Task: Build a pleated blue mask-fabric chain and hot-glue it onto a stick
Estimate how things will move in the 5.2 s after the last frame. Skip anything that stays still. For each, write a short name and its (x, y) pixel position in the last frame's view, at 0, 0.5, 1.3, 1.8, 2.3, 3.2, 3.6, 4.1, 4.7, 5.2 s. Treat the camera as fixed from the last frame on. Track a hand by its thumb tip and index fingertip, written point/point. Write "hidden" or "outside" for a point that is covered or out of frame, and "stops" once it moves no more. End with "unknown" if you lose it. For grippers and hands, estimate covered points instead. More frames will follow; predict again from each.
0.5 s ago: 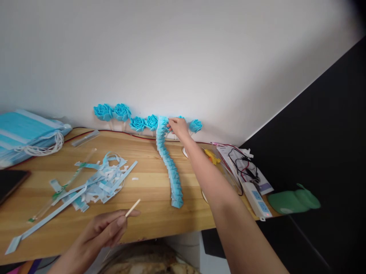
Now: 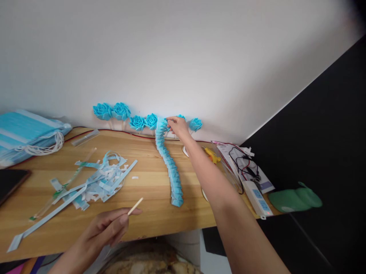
pleated blue mask-fabric chain: (170, 163) (169, 162) (202, 120) (209, 77) (198, 172) (170, 181) (170, 182) (174, 182) (174, 176) (173, 174)
thin wooden stick: (124, 218) (125, 219) (143, 196) (145, 169) (140, 198) (147, 199) (148, 200) (153, 204) (149, 210) (123, 174)
left hand: (130, 212)/(138, 215) (131, 213)/(140, 215) (164, 194)/(156, 172) (165, 169)/(158, 145) (163, 204)/(152, 213) (171, 187)/(154, 190) (172, 188)/(155, 191) (174, 193)/(159, 196) (160, 187)/(159, 189) (130, 175)/(132, 171)
right hand: (169, 122)/(165, 120) (167, 127)/(164, 126) (240, 49)/(228, 46) unknown

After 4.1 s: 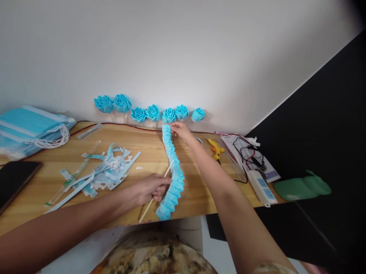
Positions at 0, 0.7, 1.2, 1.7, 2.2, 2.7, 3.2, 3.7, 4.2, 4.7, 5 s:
pleated blue mask-fabric chain: (177, 171) (177, 165) (176, 164) (178, 166) (179, 164) (155, 151) stops
thin wooden stick: (157, 191) (153, 197) (127, 165) (132, 131) (139, 132) (102, 132) (115, 163) (158, 185) (166, 185) stops
left hand: (177, 181)/(162, 184) (163, 176)/(163, 178) (134, 166)/(136, 162) (144, 127)/(141, 129) (148, 131)/(146, 131) (117, 129)/(112, 133) (120, 163)/(120, 159) (166, 184)/(169, 183) (176, 186)/(179, 186) stops
right hand: (170, 128)/(169, 127) (171, 133)/(165, 130) (176, 197)/(180, 173) (169, 212)/(183, 189) (186, 208)/(192, 190) (183, 176)/(185, 156) (199, 185)/(202, 168) (204, 177)/(196, 175) (203, 178)/(194, 174) (198, 179)/(190, 176) (198, 179)/(190, 177)

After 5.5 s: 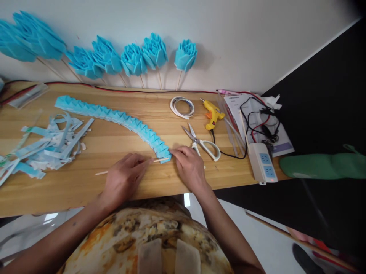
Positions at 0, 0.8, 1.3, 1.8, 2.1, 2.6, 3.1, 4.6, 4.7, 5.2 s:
pleated blue mask-fabric chain: (120, 118) (120, 118) (120, 118) (120, 118) (120, 118) (120, 118) (127, 127) (133, 118) stops
thin wooden stick: (132, 166) (131, 166) (131, 166) (130, 167) (129, 166) (117, 177) (118, 177) (119, 171) stops
left hand: (145, 166)/(153, 161) (146, 165)/(152, 163) (146, 165)/(151, 161) (147, 164)/(152, 162) (146, 165)/(151, 162) (130, 176)/(140, 174) (130, 176)/(138, 174) (123, 172)/(127, 173) stops
right hand: (178, 155)/(168, 151) (172, 154)/(171, 156) (175, 155)/(170, 147) (174, 158)/(169, 145) (186, 158)/(182, 147) (176, 156)/(167, 148) (125, 109)/(119, 109) (165, 165)/(156, 160) (168, 170)/(159, 166) (160, 178)/(158, 177)

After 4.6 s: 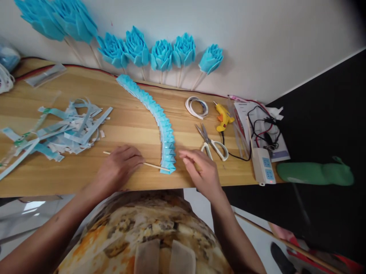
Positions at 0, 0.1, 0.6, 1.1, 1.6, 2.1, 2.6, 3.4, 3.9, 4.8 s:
right hand: (186, 160)/(178, 154) (186, 164)/(179, 159) (175, 172)/(173, 170) (168, 179)/(167, 170) (159, 177)/(161, 169) (179, 172)/(174, 164) (173, 175)/(166, 170) (176, 173)/(171, 164) (179, 170)/(174, 163) (180, 168)/(175, 161)

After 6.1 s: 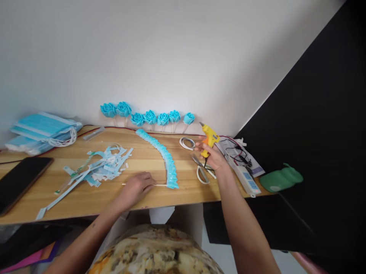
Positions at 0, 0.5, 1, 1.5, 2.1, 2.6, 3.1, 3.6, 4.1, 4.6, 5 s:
thin wooden stick: (148, 185) (142, 188) stops
yellow hot glue gun: (210, 135) (174, 129) (161, 133) (161, 134) (162, 134) (171, 128) (179, 139) (179, 141) (200, 134) (187, 136) (183, 138)
left hand: (154, 183)/(155, 187) (148, 186)/(150, 190) stops
right hand: (202, 144)/(200, 138) (171, 135)/(169, 134) (160, 134)/(159, 140) (161, 136)/(160, 143) (160, 138)/(158, 141) (167, 132)/(165, 132) (176, 144)/(175, 146) (178, 145)/(176, 148) (196, 137)/(193, 140) (184, 136)/(183, 137) (183, 140)/(179, 141)

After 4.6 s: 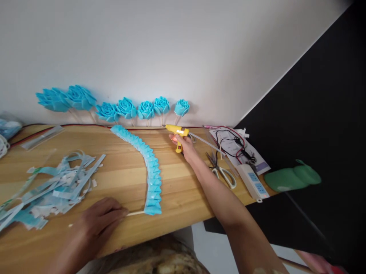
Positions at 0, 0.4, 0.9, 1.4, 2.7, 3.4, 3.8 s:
yellow hot glue gun: (178, 132) (173, 137) (168, 171) (166, 175) (169, 169) (181, 176) (183, 179)
right hand: (175, 133)/(173, 133) (173, 141)/(168, 141) (172, 176)/(172, 179) (170, 182)/(173, 183) (173, 175)/(173, 178) (181, 187)/(174, 183) (182, 188)/(175, 184)

